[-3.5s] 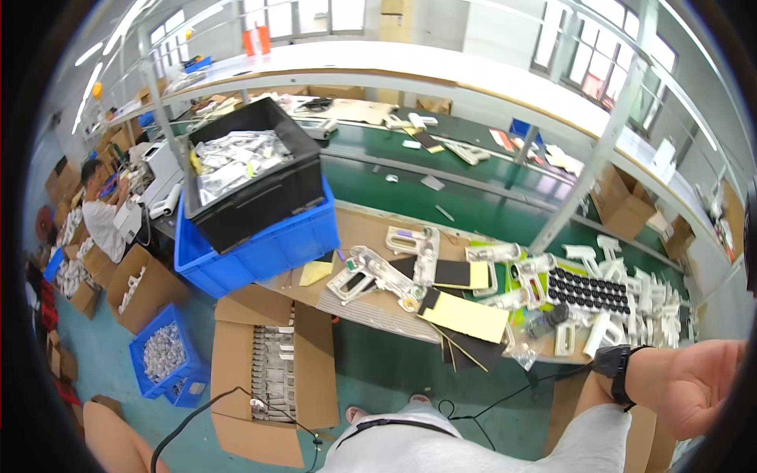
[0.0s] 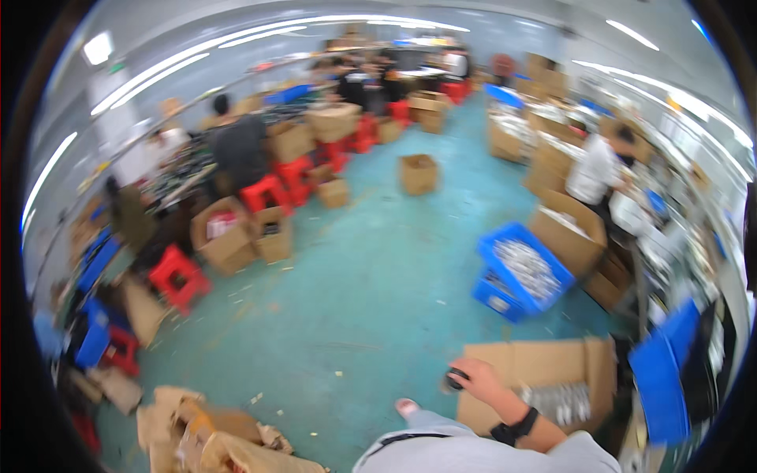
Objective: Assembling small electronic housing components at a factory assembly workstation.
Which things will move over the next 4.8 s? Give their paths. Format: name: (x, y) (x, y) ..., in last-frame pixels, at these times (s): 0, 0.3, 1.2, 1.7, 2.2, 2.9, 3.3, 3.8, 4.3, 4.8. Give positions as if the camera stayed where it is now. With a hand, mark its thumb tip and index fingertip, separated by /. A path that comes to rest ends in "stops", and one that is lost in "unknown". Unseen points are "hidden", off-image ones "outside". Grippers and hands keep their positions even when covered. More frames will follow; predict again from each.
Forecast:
clear water bottle with black lid: (453, 381) (403, 346) (270, 282) (158, 263) (97, 247) (70, 197) (74, 194) hidden hidden hidden
right hand: (451, 378)/(451, 367) (397, 343)/(394, 337) (261, 276)/(262, 272) (152, 259)/(152, 260) (95, 238)/(95, 238) (70, 182)/(71, 182) (73, 179)/(74, 179) (73, 185)/(74, 183) (103, 249)/(100, 248) (103, 252)/(103, 250)

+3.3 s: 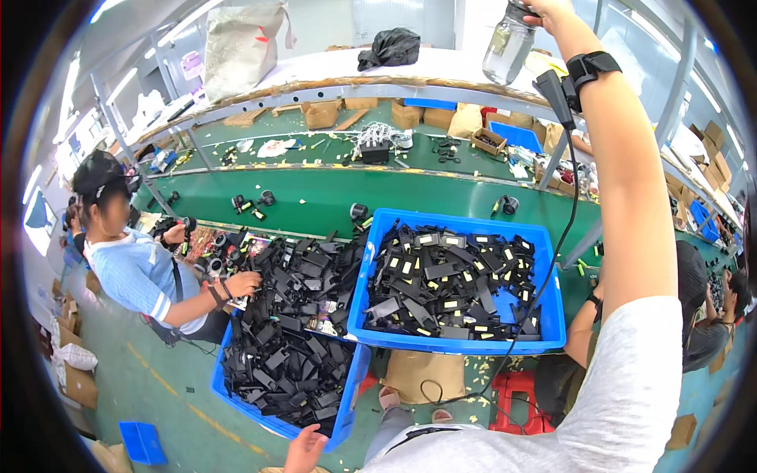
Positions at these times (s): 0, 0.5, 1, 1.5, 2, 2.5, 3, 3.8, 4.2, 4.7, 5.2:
clear water bottle with black lid: (510, 45) hidden hidden hidden hidden hidden (524, 73) stops
black plastic housing cover with adhesive pad: hidden hidden hidden (474, 314) (487, 290) (494, 301) (499, 312) (496, 318) (503, 313) (564, 293) (564, 299)
left hand: (323, 440)/(318, 428) (341, 392)/(337, 376) (413, 322)/(415, 302) (417, 307)/(421, 294) (489, 300)/(483, 288) (491, 301)/(496, 300) (497, 305)/(500, 299) (499, 309)/(496, 298) (505, 313)/(496, 298) (485, 288)/(482, 288) (464, 290)/(475, 296)
right hand: outside/(518, 4) (497, 11)/(503, 13) (478, 301)/(467, 283) (476, 317)/(474, 305) (495, 283)/(492, 295) (497, 319)/(501, 308) (504, 322)/(509, 318) (532, 320)/(536, 320) (506, 336)/(516, 320) (560, 304)/(574, 289) (563, 297)/(569, 294)

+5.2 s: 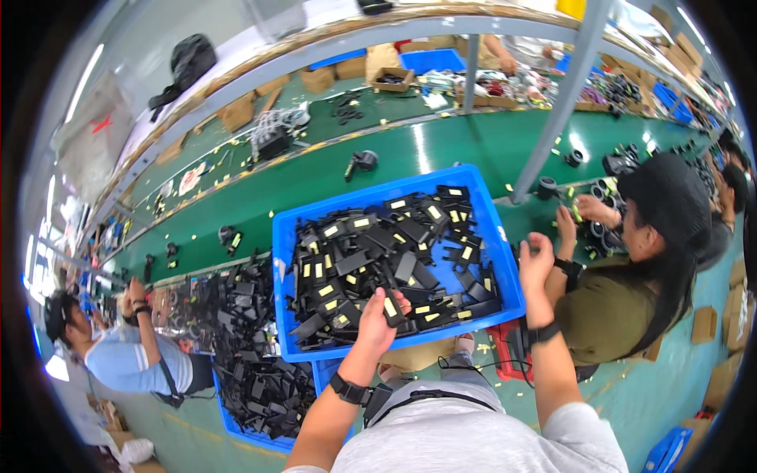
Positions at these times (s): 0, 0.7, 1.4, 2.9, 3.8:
black plastic housing cover with adhesive pad: (392, 307) (402, 305) (474, 290) (538, 248) (538, 248)
black plastic housing cover with adhesive pad: hidden hidden hidden (424, 296) (450, 289)
left hand: (379, 287)/(398, 288) (396, 294)/(416, 293) (466, 279)/(464, 265) (407, 278)/(429, 272) (433, 278)/(429, 257)
right hand: (519, 249)/(526, 245) (412, 328)/(414, 327) (465, 310)/(478, 290) (423, 309)/(430, 310) (451, 322)/(458, 306)

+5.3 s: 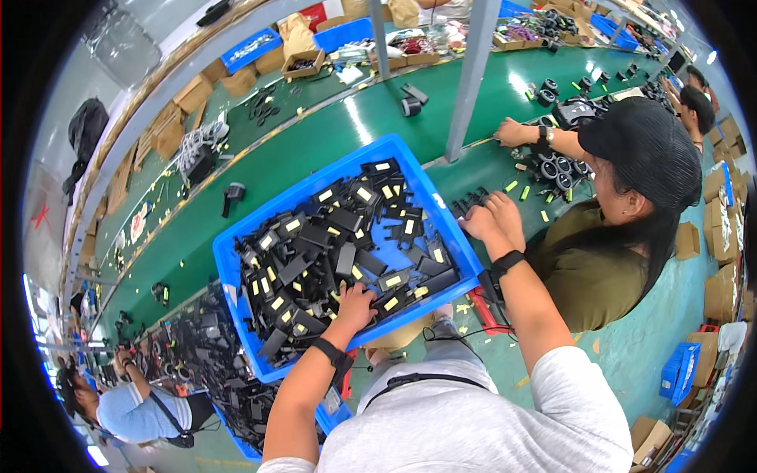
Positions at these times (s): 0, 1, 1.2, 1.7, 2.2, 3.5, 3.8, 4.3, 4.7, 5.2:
black plastic housing cover with adhesive pad: hidden (342, 275) (364, 275) (369, 288) (377, 276) (450, 223) stops
left hand: (374, 314)/(375, 297) (349, 297)/(346, 279) (352, 273)/(382, 269) (357, 277)/(385, 279) (363, 273)/(379, 264) (374, 323)/(374, 303) (354, 321)/(361, 317) (341, 319)/(349, 329) (365, 312)/(372, 296) (372, 356)/(376, 337)
right hand: (456, 228)/(469, 221) (391, 293)/(387, 280) (370, 297)/(370, 287) (378, 295)/(377, 295) (410, 322)/(410, 313) (458, 236)/(458, 240) (474, 258)/(476, 249) (475, 297)/(454, 281) (448, 308)/(434, 310) (472, 337)/(459, 332)

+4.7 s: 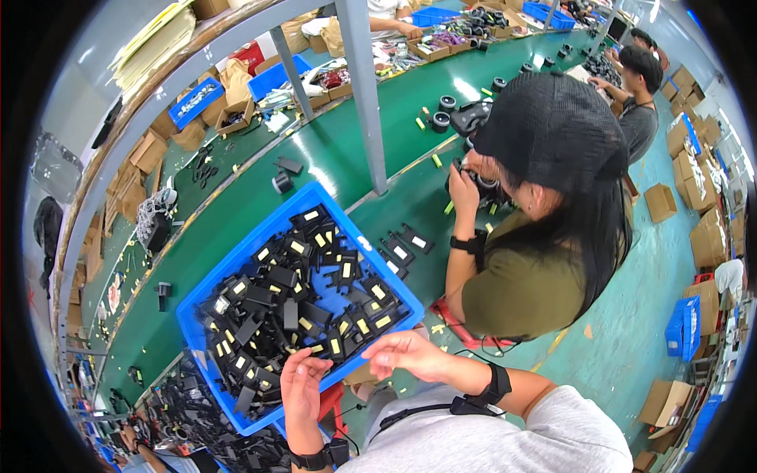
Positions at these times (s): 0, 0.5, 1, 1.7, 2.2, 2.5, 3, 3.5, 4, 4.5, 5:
left hand: (302, 367)/(309, 350) (314, 407)/(317, 389) (317, 472)/(328, 436) unknown
right hand: (378, 356)/(366, 358) (411, 380)/(398, 375) (473, 434)/(460, 428) (591, 449)/(544, 461) outside/(621, 453) (664, 428)/(660, 389) (673, 355)/(657, 341) (680, 272)/(672, 268) (646, 234)/(641, 240) (628, 235)/(625, 238) (625, 229)/(621, 226)

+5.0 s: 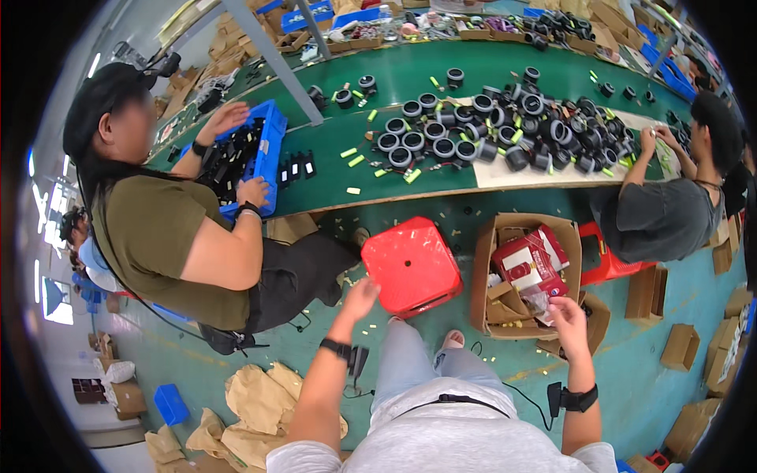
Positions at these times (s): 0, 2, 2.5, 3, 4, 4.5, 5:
round black speaker housing with wired green battery: (368, 85) (368, 85) (368, 85) (355, 104) (391, 78) (385, 80) (377, 84)
left hand: (379, 288)/(372, 277) (315, 136)/(312, 126) (297, 124)/(298, 112) (302, 116)/(304, 110) (308, 138)/(305, 138) (324, 170)/(315, 159) (316, 172)/(311, 154)
right hand: (550, 308)/(550, 302) (458, 52)/(447, 36) (370, 83)/(364, 79) (363, 107)/(352, 105) (378, 88)/(378, 82) (385, 102)/(391, 99) (377, 111)/(384, 108)

